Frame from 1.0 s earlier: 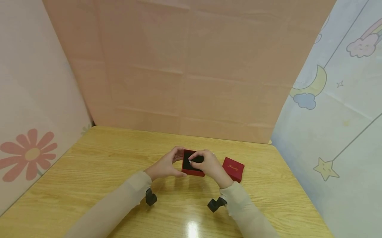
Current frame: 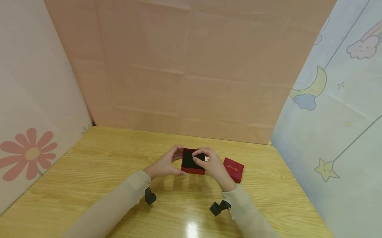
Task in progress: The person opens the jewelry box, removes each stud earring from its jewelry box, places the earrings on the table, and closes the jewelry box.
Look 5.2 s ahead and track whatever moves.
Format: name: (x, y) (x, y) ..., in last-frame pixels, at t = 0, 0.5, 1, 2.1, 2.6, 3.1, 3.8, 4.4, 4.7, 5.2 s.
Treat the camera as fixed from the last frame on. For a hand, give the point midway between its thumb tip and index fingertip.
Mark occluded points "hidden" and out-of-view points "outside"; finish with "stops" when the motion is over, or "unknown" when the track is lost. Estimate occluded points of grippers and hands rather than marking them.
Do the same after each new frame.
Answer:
small silver stud earring: (193, 156) (208, 150) (214, 163) (205, 186) stops
right hand: (195, 159) (211, 152) (218, 166) (209, 190) (210, 190) (210, 190) (210, 190) (224, 171) (233, 162) (235, 171)

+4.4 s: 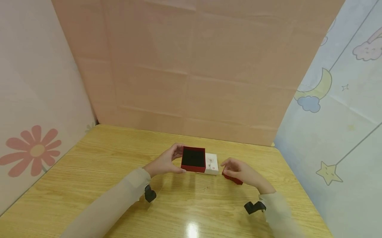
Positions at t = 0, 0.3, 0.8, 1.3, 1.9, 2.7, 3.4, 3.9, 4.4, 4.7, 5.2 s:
red jewelry box base with black insert: (193, 159) (193, 159) (193, 160) (194, 160) (195, 160) (197, 161) (195, 166) stops
red jewelry box lid with gold lettering: (233, 173) (233, 173) (233, 170) (234, 169) (232, 158) (214, 146) (198, 156) stops
right hand: (226, 172) (235, 163) (237, 172) (239, 173) (238, 159) (217, 149) (200, 159) (201, 160) (200, 161) stops

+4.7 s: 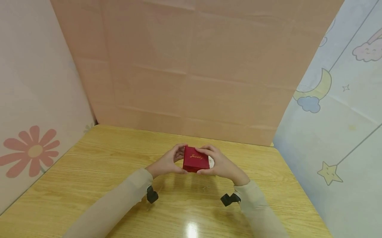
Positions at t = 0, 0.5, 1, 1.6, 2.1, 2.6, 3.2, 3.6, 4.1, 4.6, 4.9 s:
red jewelry box base with black insert: (195, 167) (195, 168) (194, 168) (192, 165) (181, 163) (181, 164) stops
red jewelry box lid with gold lettering: (196, 158) (196, 160) (193, 160) (190, 161) (183, 159) (181, 161) stops
left hand: (191, 159) (192, 160) (191, 159) (187, 157) (178, 157) (177, 159) (175, 159) (175, 160) (175, 160) (176, 156) (188, 149)
right hand: (199, 162) (199, 163) (218, 151) (231, 160) stops

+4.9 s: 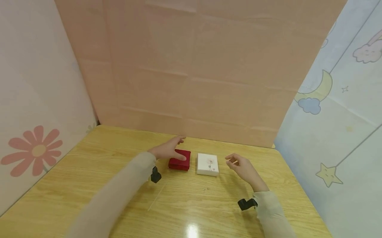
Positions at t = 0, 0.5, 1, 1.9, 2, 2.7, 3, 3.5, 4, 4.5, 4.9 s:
white jewelry box base with black insert: (208, 171) (208, 171) (208, 171) (209, 171) (209, 171) (211, 160) (210, 158) (204, 160) (199, 162) (198, 159) (200, 159)
white jewelry box lid with flower print: (208, 163) (208, 163) (208, 163) (209, 163) (209, 163) (211, 152) (210, 150) (204, 151) (199, 153) (198, 151) (200, 150)
left hand: (189, 149) (205, 158) (205, 163) (205, 166) (206, 166) (207, 153) (206, 151) (198, 153) (193, 153) (193, 151) (195, 150)

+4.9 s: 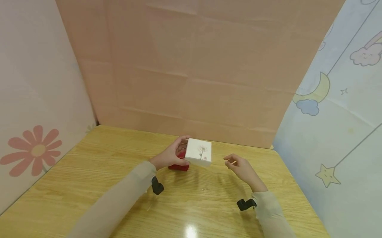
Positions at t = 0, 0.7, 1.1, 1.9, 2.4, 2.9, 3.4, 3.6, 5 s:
white jewelry box lid with flower print: (198, 151) (200, 154) (201, 154) (201, 156) (202, 156) (201, 157) (201, 157) (202, 156) (221, 143)
left hand: (193, 151) (194, 154) (196, 155) (196, 158) stops
right hand: (228, 162) (223, 154) (210, 154) (206, 158) (206, 158) (206, 159) (206, 159) (206, 159) (227, 144)

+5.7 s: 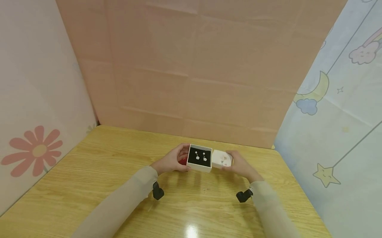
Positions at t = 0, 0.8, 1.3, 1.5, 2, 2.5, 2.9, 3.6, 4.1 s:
white jewelry box lid with flower print: (221, 159) (219, 165) stops
right hand: (227, 161) (224, 168) (224, 165) (225, 160) (223, 150) (214, 148) (209, 151) (206, 155) (205, 155)

